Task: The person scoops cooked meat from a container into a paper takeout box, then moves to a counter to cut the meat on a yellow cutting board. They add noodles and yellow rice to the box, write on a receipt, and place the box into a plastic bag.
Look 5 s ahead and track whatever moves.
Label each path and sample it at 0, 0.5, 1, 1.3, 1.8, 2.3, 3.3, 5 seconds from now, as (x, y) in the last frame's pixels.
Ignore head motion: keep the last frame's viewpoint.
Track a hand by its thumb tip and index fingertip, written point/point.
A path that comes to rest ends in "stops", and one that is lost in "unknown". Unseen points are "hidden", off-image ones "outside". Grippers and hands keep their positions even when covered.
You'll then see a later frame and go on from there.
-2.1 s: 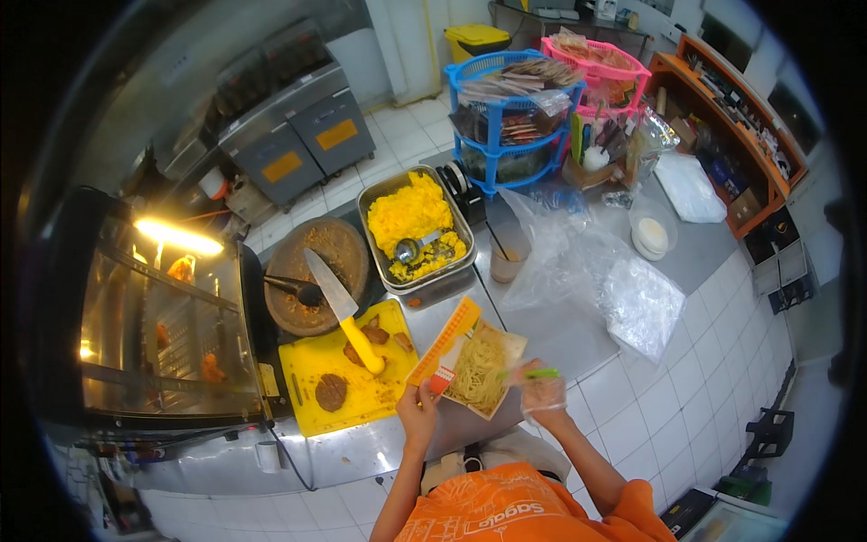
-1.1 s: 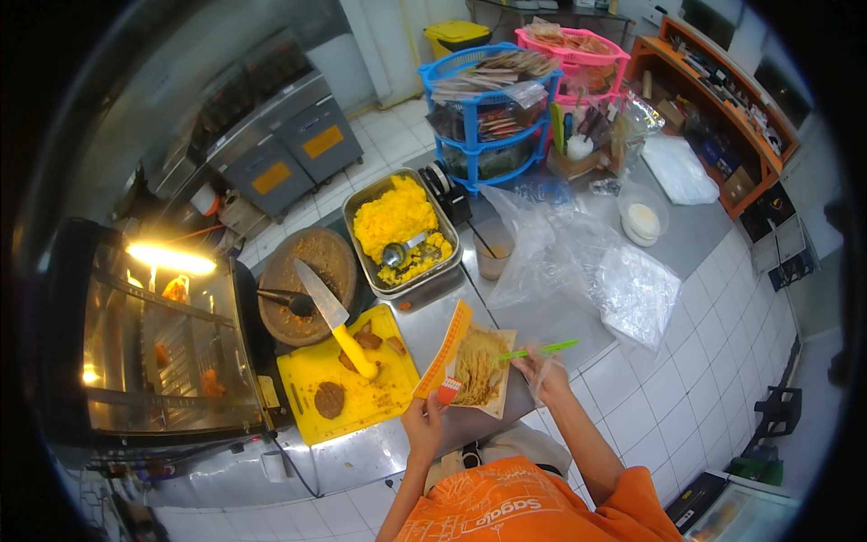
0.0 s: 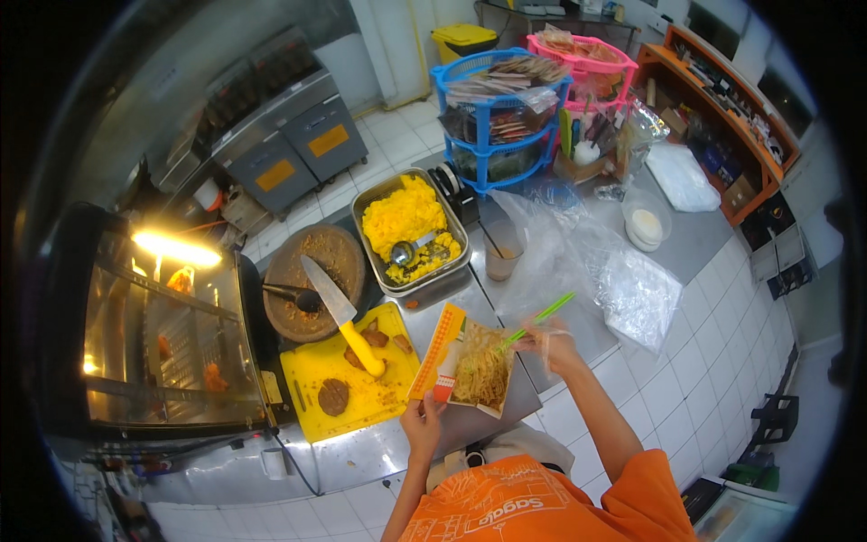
green chopsticks: (535, 321) (503, 432) (518, 389) (526, 309) (511, 322) (530, 314) (535, 335) (549, 329)
right hand: (522, 323)/(522, 320) (496, 419)/(485, 416) (506, 376)/(497, 370) (514, 329)/(513, 322) (497, 336)/(498, 334) (516, 325)/(512, 322) (527, 364)/(517, 353) (538, 342)/(536, 336)

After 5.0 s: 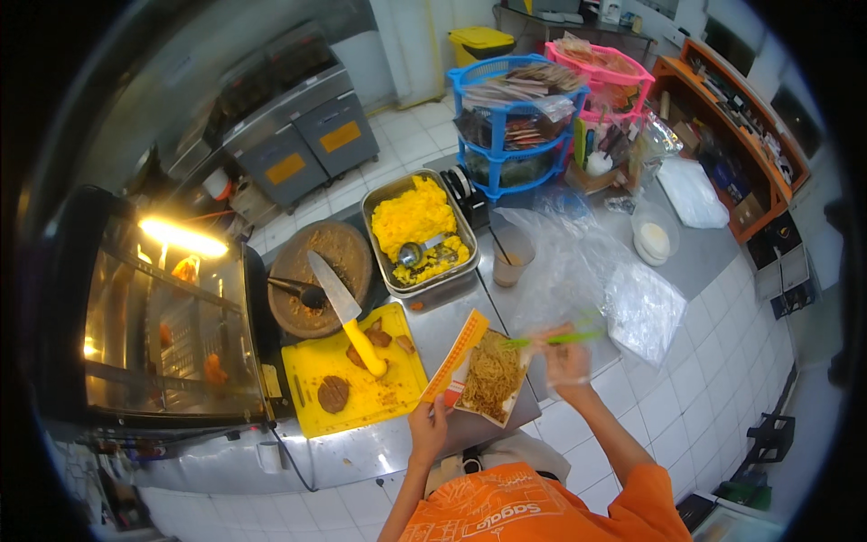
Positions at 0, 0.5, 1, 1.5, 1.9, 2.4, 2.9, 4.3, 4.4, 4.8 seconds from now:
orange paper takeout box of noodles: (481, 371) (486, 369) (482, 362) (482, 380) (496, 362) stops
green chopsticks: (553, 339) (533, 377) (522, 379) (436, 366) (302, 404) (307, 392) stops
round brown meat patty: (333, 394) (333, 394) (333, 394) (333, 394) (333, 394) (350, 383) (433, 395) (483, 393) stops
left hand: (440, 397)/(445, 392) (445, 393)/(450, 392) (445, 379)/(446, 385) (458, 390)/(453, 377) (436, 437)/(439, 419) (345, 448)/(358, 449) (404, 441)/(410, 424) (353, 460)/(365, 461) (352, 458)/(364, 459) (352, 454)/(362, 454)
right hand: (541, 351)/(540, 345) (512, 384)/(509, 378) (518, 377)/(511, 370) (442, 379)/(426, 369) (324, 396)/(306, 393) (346, 391)/(347, 371) (439, 414)/(431, 388) (361, 367)/(371, 344) (362, 368)/(370, 346) (357, 354)/(363, 339)

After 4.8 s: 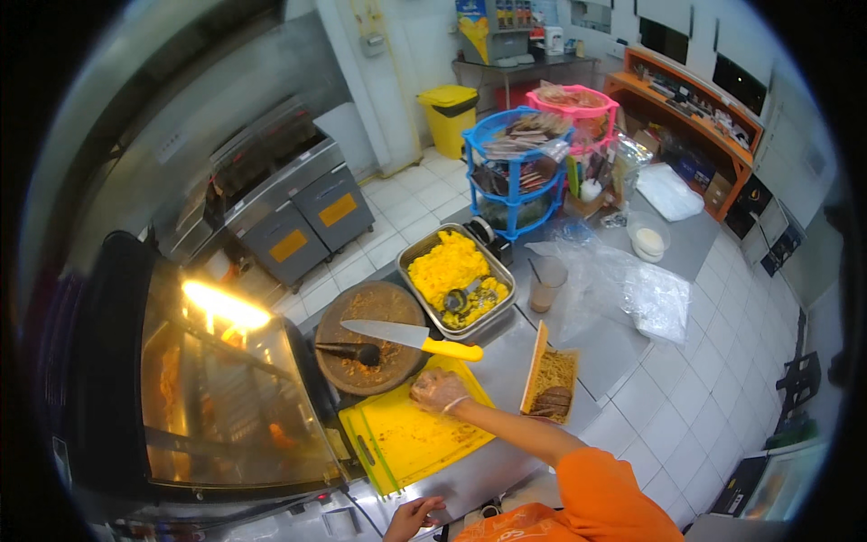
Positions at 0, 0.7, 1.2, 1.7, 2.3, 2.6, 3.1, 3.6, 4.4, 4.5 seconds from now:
orange paper takeout box of noodles: (550, 379) (539, 384) (530, 385) (544, 380) stops
sliced fried chicken pieces: (427, 389) (562, 342) (545, 358) (551, 366) stops
white paper receipt: (340, 523) (340, 523) (340, 523) (340, 523) (340, 523) (345, 522) (430, 474) (577, 350) (595, 252) (598, 250)
left hand: (430, 502)/(438, 500) (511, 417)/(499, 402) (514, 408)/(500, 398) (478, 428)/(396, 429) (407, 453)/(372, 435) (344, 522)/(328, 532) outside (562, 378)/(559, 371) (603, 269)/(597, 253) (610, 273)/(603, 256)
right hand: (416, 405)/(418, 390) (560, 334)/(548, 340) (540, 363)/(548, 336) (437, 427)/(426, 377) (400, 435)/(387, 406) (398, 438)/(384, 411) (614, 341)/(626, 322) (626, 304)/(618, 286) (644, 222)/(642, 216) (637, 203)/(634, 195)

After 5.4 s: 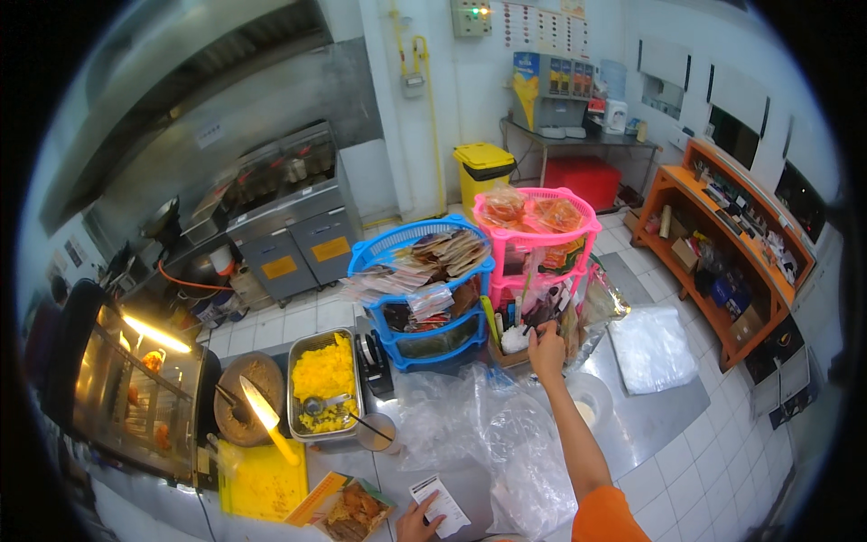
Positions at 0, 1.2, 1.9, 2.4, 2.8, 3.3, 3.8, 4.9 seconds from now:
black pen: (540, 329) (481, 504) (462, 526) (469, 523) (483, 519) (482, 523) (457, 511) (345, 404)
metal portion scoop: (317, 405) (317, 405) (317, 405) (317, 405) (317, 405) (317, 405) (317, 405) (317, 383)
right hand: (534, 334)/(541, 327) (456, 508)/(464, 502) (445, 522)/(448, 520) (451, 520)/(454, 518) (460, 519)/(466, 516) (460, 522)/(466, 518) (445, 499)/(443, 505) (345, 393)/(345, 389)

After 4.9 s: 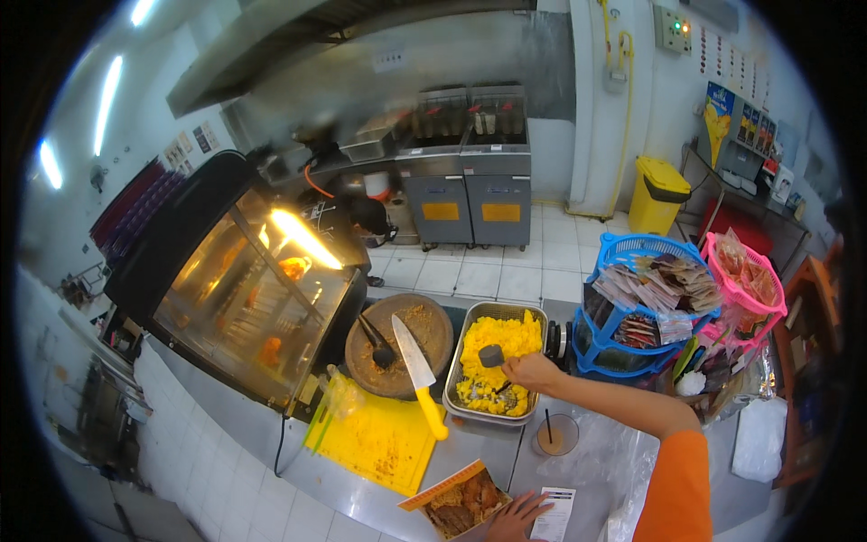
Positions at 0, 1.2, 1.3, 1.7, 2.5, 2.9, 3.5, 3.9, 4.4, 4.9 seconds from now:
black pen: (507, 385) (538, 350) (546, 350) (580, 410) (521, 504) (499, 532) (522, 504) (538, 482) (558, 450) (582, 496)
metal portion scoop: (493, 356) (501, 376) (505, 372) (518, 435) (463, 492) (469, 496) (455, 492) (456, 501) (505, 424) (499, 388)
left hand: (550, 540)/(553, 503) (551, 540)/(554, 503) (551, 541)/(554, 502) (551, 539)/(555, 501) (547, 523)/(557, 496) (550, 525)/(555, 496) (545, 517)/(554, 495) (548, 519)/(554, 497) (550, 540)/(550, 503) (547, 541)/(550, 503)
right hand: (512, 375)/(513, 370) (531, 364)/(533, 375) (537, 362)/(538, 375) (560, 424)/(553, 439) (499, 511)/(483, 499) (505, 517)/(490, 504) (484, 515)/(473, 500) (495, 520)/(478, 507) (535, 446)/(528, 455) (589, 476)/(568, 469)

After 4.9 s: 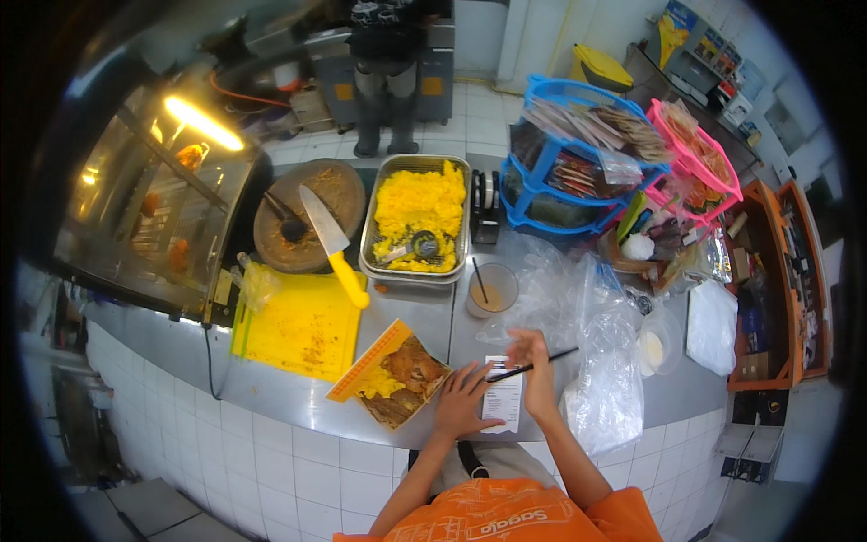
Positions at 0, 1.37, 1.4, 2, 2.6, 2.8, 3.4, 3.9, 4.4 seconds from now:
white paper receipt: (503, 393) (498, 392) (498, 392) (498, 392) (498, 390) (498, 391) (492, 376) (479, 376) (487, 375)
black pen: (532, 364) (528, 415) (528, 415) (529, 414) (531, 410) (576, 332) (650, 253) hidden hidden
left hand: (503, 422)/(498, 376) (499, 422)/(496, 375) (499, 422)/(496, 375) (498, 421)/(496, 376) (498, 419)/(495, 375) (498, 419)/(495, 375) (492, 418)/(485, 379) (480, 421)/(471, 377) (487, 410)/(479, 375)
right hand: (537, 341)/(512, 334) (506, 412)/(516, 408) (506, 411)/(516, 408) (507, 409)/(516, 409) (511, 402)/(521, 403) (556, 314)/(564, 318) (639, 258)/(645, 260) (658, 256)/(665, 253) (678, 247)/(679, 249)

